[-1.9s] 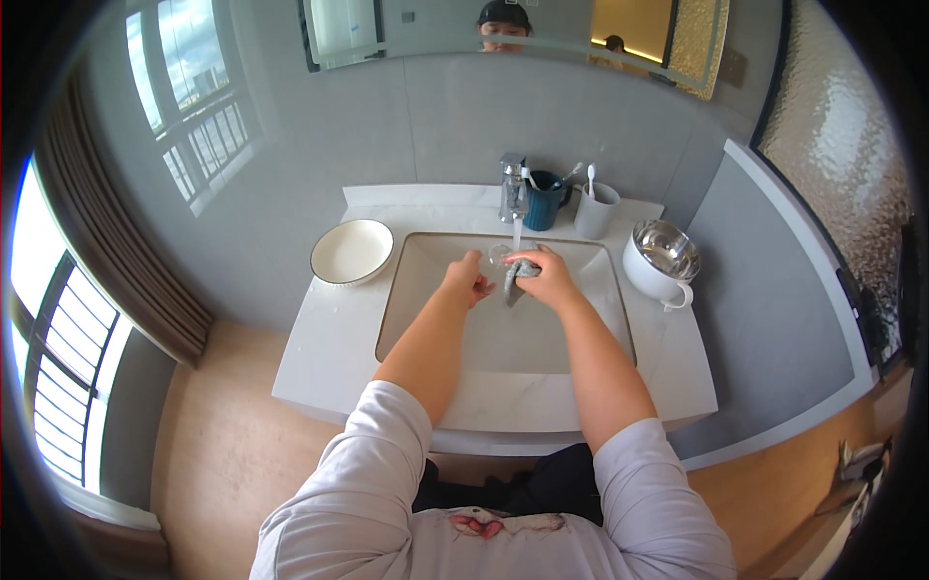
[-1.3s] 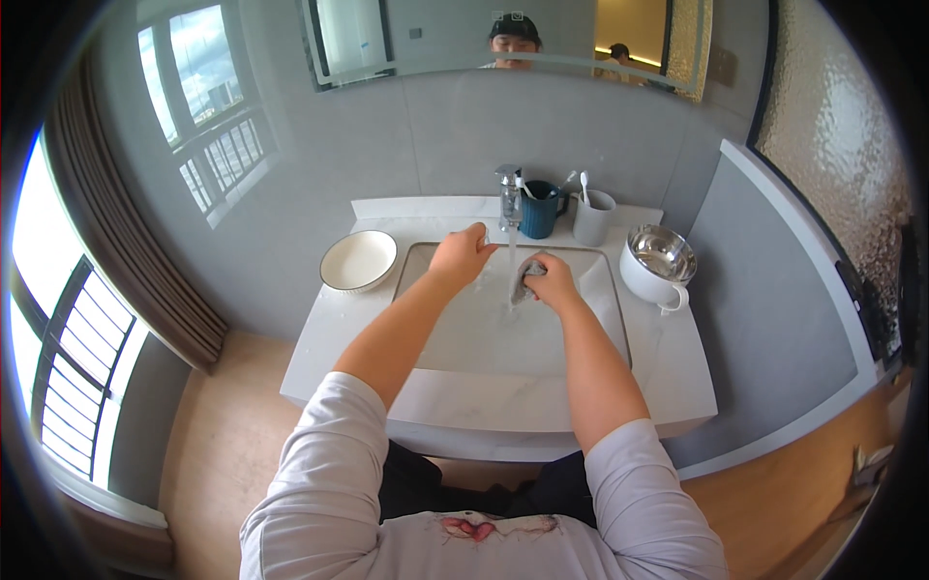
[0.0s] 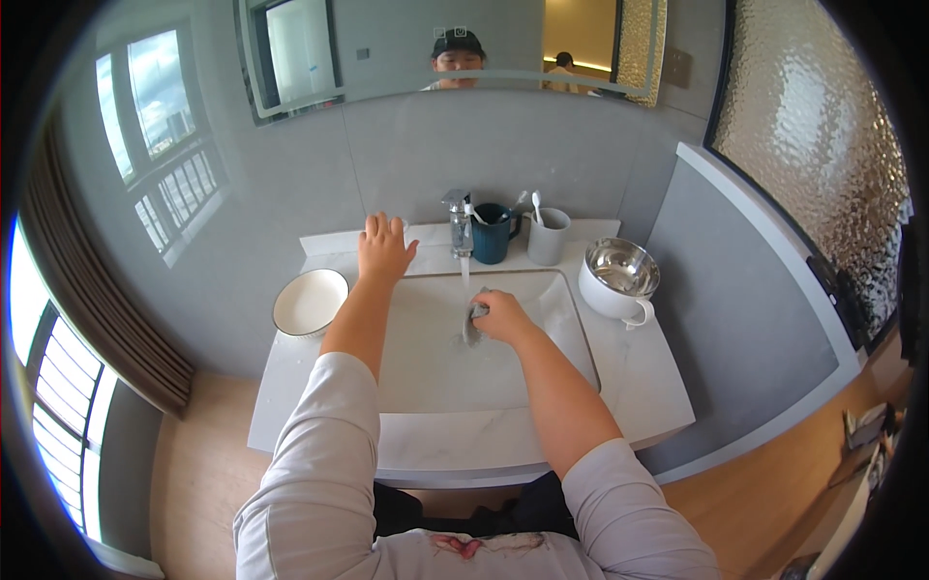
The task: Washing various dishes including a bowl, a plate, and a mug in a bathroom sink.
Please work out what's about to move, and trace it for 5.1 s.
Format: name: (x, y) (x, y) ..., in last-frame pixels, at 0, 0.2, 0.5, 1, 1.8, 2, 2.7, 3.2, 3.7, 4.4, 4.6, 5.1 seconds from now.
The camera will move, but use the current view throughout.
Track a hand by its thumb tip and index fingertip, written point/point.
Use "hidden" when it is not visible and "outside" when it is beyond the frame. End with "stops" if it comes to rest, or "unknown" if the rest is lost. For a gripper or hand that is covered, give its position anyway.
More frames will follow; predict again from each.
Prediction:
gray cleaning cloth: (475, 318) (472, 322) (470, 292) (457, 322) (458, 333) (453, 331) hidden hidden hidden hidden hidden hidden
gray mug: (549, 236) (549, 236) (549, 236) (549, 236) (544, 248) (520, 282) (460, 311) (472, 315) (469, 327) (471, 325) (471, 325) (462, 323)
white toothbrush with blue accent: (537, 209) (537, 209) (537, 209) (537, 209) (534, 212) (508, 244) (439, 305) (482, 300) (478, 314) (485, 308) stops
left hand: (410, 247)/(396, 226) (409, 253)/(395, 223) (410, 260)/(390, 221) (468, 300)/(467, 305) (449, 290)/(465, 322) (450, 301)/(457, 313) (448, 322)/(441, 322) (465, 322)/(455, 324) (469, 347)/(454, 341) (466, 346)/(454, 335) (467, 346)/(456, 333) (466, 343)/(451, 342)
right hand: (477, 319)/(472, 305) (475, 321)/(470, 306) (472, 288)/(474, 297) (465, 310)/(456, 305) (542, 251)/(554, 246) (525, 289)/(534, 286) (462, 323)/(471, 313) (464, 302)/(463, 296) (475, 302)/(479, 306) stops

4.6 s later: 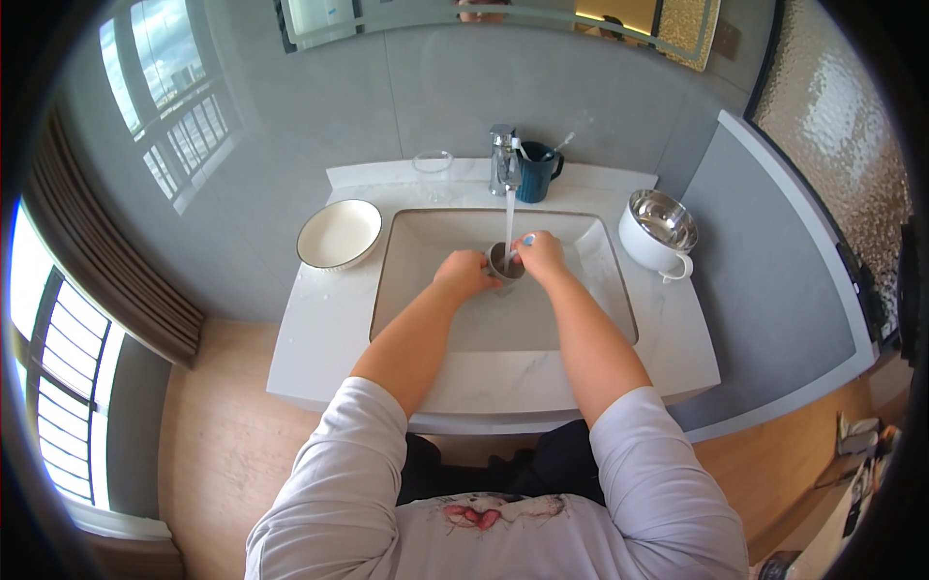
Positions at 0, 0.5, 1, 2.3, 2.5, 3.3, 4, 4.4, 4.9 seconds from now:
gray cleaning cloth: hidden hidden (475, 268) (499, 291) (523, 292) (505, 243) (526, 266) hidden hidden
gray mug: (504, 265) (495, 262) (502, 264) (479, 256) (482, 255) (495, 268) (502, 272) (493, 269) (501, 262)
white toothbrush with blue accent: (520, 249) (518, 247) (564, 258) (530, 251) hidden hidden hidden hidden hidden
left hand: (498, 287)/(486, 273) (498, 283)/(481, 282) (481, 271)/(475, 273) (481, 251)/(492, 264) (484, 244)/(467, 253) (498, 277)/(487, 268) (502, 280)/(482, 226) (484, 245)/(478, 245) (484, 239)/(480, 254)
right hand: (512, 244)/(517, 249) (515, 244)/(517, 251) (570, 226)/(565, 237) (502, 293)/(507, 283) (520, 287)/(523, 278) (505, 241)/(508, 237) (517, 238)/(511, 247) (500, 272)/(494, 253) (507, 244)/(499, 241)

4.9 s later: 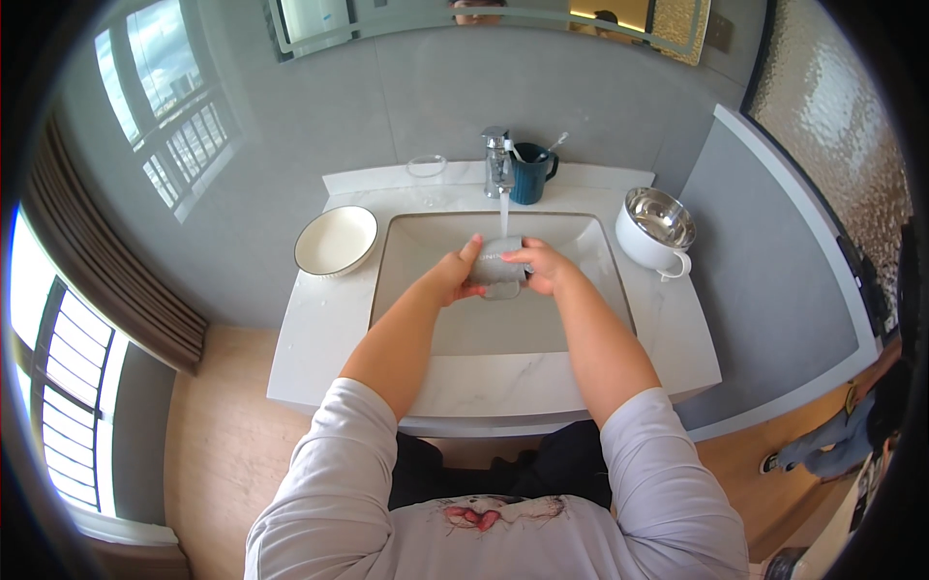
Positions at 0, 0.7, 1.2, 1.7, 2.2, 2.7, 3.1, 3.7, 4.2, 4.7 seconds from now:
gray cleaning cloth: hidden hidden hidden hidden hidden hidden hidden (541, 266) (523, 245) (531, 265)
gray mug: (499, 264) (498, 264) (492, 261) (502, 258) (503, 257) (507, 257) (504, 252) (515, 242) (491, 247) (507, 248)
left hand: (482, 241)/(479, 256) (471, 234)/(492, 265) (478, 241)/(483, 258) (486, 236)/(489, 253) (490, 233)/(492, 242) (503, 249)/(496, 236) (482, 232)/(493, 253) (499, 244)/(490, 227) (481, 232)/(468, 237) (513, 262)/(498, 216)
right hand: (504, 246)/(498, 243) (504, 253)/(500, 250) (497, 244)/(491, 244) (507, 241)/(499, 242) (513, 229)/(502, 243) (534, 221)/(513, 241) (523, 223)/(515, 230) (539, 228)/(526, 233) (504, 247)/(508, 238) (526, 253)/(523, 251)

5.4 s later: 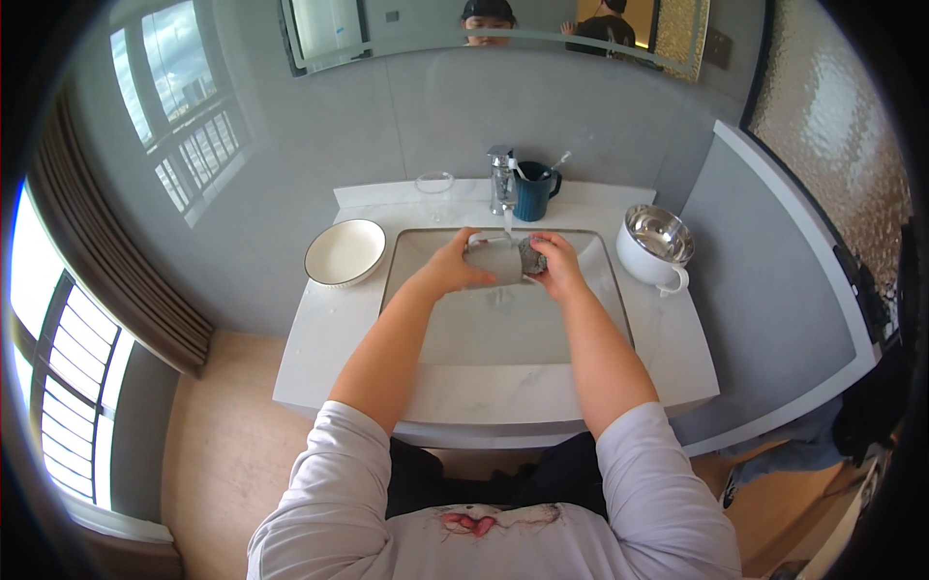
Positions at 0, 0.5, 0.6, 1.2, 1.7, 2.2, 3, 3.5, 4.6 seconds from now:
gray cleaning cloth: (533, 257) (525, 271) (527, 271) (522, 272) (511, 259) (513, 274) (544, 261) (485, 314) (467, 302)
gray mug: (495, 262) (467, 251) (463, 247) (474, 202) (471, 191) stops
left hand: (490, 278)/(478, 235) (450, 277)/(455, 230) (453, 274)/(439, 235) (481, 221)/(462, 226) (468, 221)/(457, 222) (463, 210)/(455, 222) (530, 304)/(522, 305) (460, 310)/(459, 302) (505, 272)/(505, 285)
right hand: (534, 240)/(532, 236) (526, 251)/(528, 247) (527, 252)/(529, 248) (521, 255)/(520, 251) (517, 243)/(511, 235) (517, 253)/(511, 244) (554, 229)/(547, 236) (546, 288)/(550, 292) (512, 238)/(507, 234)

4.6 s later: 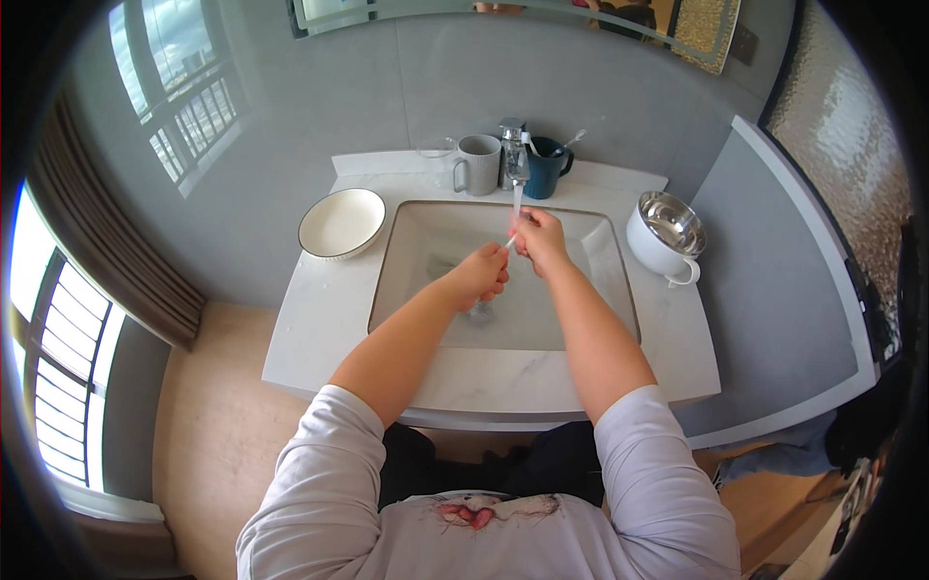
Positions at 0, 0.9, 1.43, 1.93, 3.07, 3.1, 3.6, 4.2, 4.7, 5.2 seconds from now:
gray cleaning cloth: (462, 289) (462, 289) (462, 289) (462, 289) (462, 289) (462, 289) (462, 289) (452, 308) (464, 259) (491, 261)
white toothbrush with blue accent: (511, 242) (529, 217) (501, 234) (475, 203) (423, 143) stops
dark teal ribbed mug: (543, 168) (543, 168) (543, 168) (543, 168) (547, 168) (546, 170) (558, 270) (580, 236) (495, 273) (476, 294)
slim white toothbrush: (530, 144) (530, 144) (530, 144) (530, 144) (532, 144) (532, 146) (542, 213) (513, 276) hidden hidden
translucent gray toothbrush: (575, 139) (575, 139) (575, 139) (575, 139) (578, 139) (579, 139) (569, 206) (516, 270) hidden hidden
left hand: (507, 252)/(507, 265) (515, 247)/(517, 246) (517, 240)/(510, 238) (492, 217)/(491, 209) (465, 223)/(446, 204) (474, 243)/(461, 224) (472, 313)/(467, 294) (470, 302)/(457, 294) (457, 223)/(455, 228) (490, 247)/(475, 233)
right hand: (516, 216)/(510, 212) (537, 208)/(534, 204) (527, 226)/(527, 221) (535, 223)/(534, 219) (543, 182)/(554, 159) (541, 182)/(553, 160) (550, 246)/(558, 232) (549, 274)/(547, 263) (493, 277)/(502, 256) (484, 251)/(486, 263)

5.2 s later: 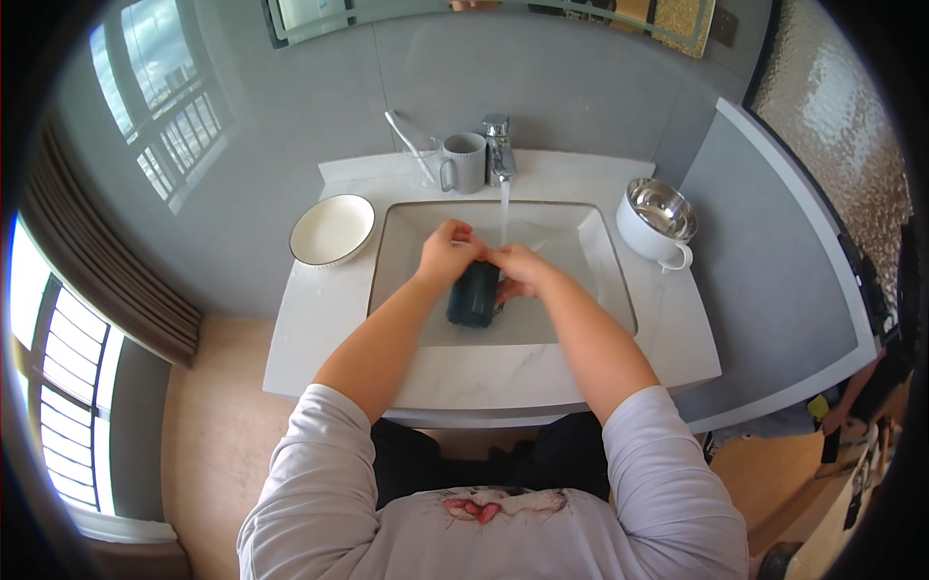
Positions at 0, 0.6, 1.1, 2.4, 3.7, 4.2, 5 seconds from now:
gray cleaning cloth: (488, 256) (516, 257) (482, 228) hidden hidden (485, 257) (497, 242)
dark teal ribbed mug: (473, 291) (478, 279) (471, 277) (450, 247) (462, 248) (464, 234) (458, 228)
left hand: (485, 244)/(469, 230) (486, 253)/(484, 278) (464, 238)/(478, 258) (449, 215)/(467, 234) (458, 224)/(471, 240) (472, 231)/(448, 216) (467, 220)/(449, 221)
right hand: (479, 248)/(482, 260) (510, 255)/(520, 245) (477, 257)/(467, 242) (456, 237)/(462, 222) (470, 247)/(474, 221) (488, 234)/(478, 224) (510, 242)/(502, 214)

